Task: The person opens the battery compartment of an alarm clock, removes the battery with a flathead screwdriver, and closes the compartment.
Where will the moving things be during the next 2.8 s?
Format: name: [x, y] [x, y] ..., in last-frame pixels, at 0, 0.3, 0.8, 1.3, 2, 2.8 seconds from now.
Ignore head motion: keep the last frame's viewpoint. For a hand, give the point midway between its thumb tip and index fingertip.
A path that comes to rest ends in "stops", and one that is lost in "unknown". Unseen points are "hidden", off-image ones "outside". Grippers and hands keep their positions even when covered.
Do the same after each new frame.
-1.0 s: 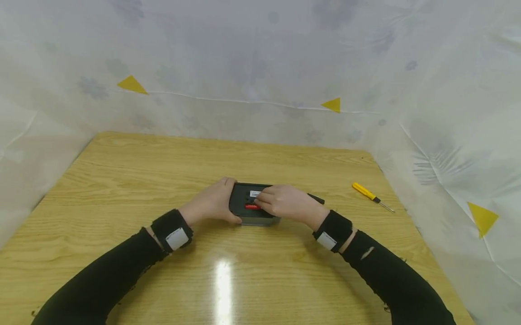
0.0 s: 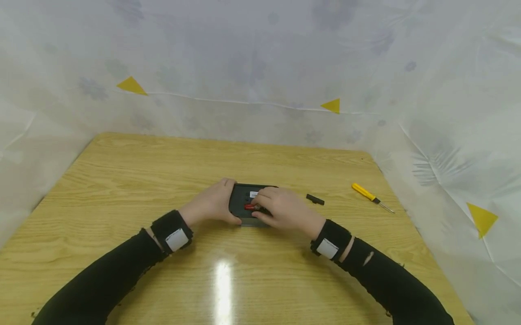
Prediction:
red AA battery: [252, 207] [251, 206] [250, 207] [248, 207] [249, 207] [289, 165]
right hand: [256, 211] [252, 210] [253, 208] [254, 207] [255, 206] [291, 168]

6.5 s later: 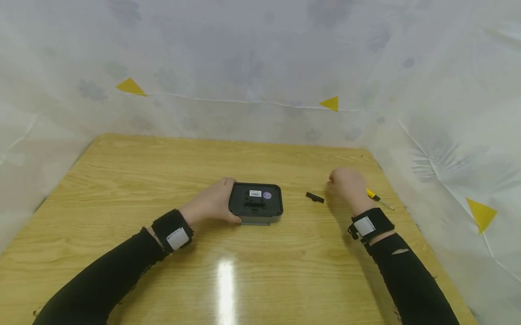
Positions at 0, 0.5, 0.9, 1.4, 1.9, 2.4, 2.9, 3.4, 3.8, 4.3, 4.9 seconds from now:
black battery cover: [315, 197] [315, 197] [309, 196] [309, 196] [309, 195] [298, 188] [279, 188] [253, 203] stops
right hand: [332, 185] [319, 197] [317, 200] [315, 202] [317, 197] [307, 192] [283, 190] [259, 204] [259, 206] stops

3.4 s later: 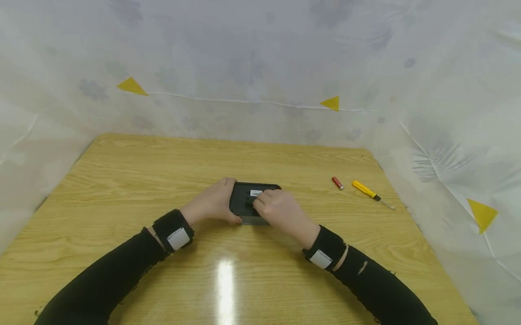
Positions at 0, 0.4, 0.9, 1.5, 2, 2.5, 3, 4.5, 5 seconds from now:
right hand: [260, 204] [260, 206] [259, 208] [259, 208] [258, 208] [254, 210] [255, 210] [266, 196] [274, 200]

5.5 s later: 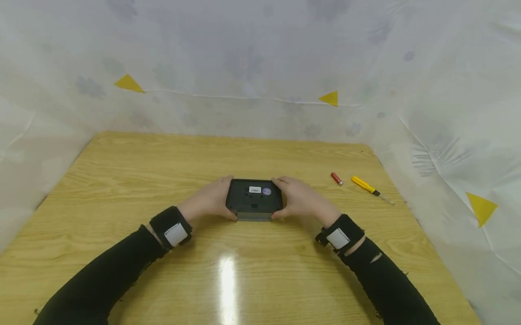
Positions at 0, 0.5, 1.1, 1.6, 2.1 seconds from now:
gray rectangular alarm clock: [254, 200] [254, 198] [254, 191] [256, 187] [259, 186]
left hand: [238, 197] [238, 196] [244, 182] [255, 175] [264, 174]
right hand: [273, 197] [274, 198] [274, 199] [266, 202] [264, 204]

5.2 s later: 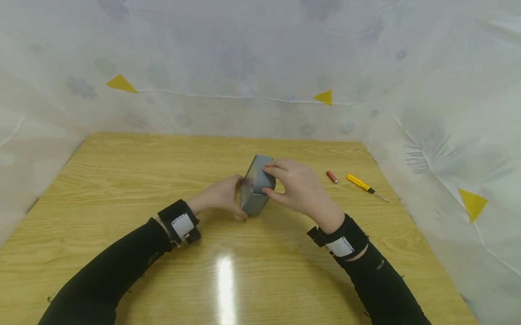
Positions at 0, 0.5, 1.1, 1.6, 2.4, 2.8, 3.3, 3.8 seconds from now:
gray rectangular alarm clock: [258, 185] [256, 183] [254, 182] [253, 189] [252, 190] [251, 189] [251, 189] [244, 180]
left hand: [248, 196] [244, 192] [240, 188] [238, 188] [238, 188] [232, 200] [230, 199] [223, 190]
right hand: [265, 180] [272, 179] [278, 184] [279, 200] [280, 200] [278, 199] [280, 198] [273, 189]

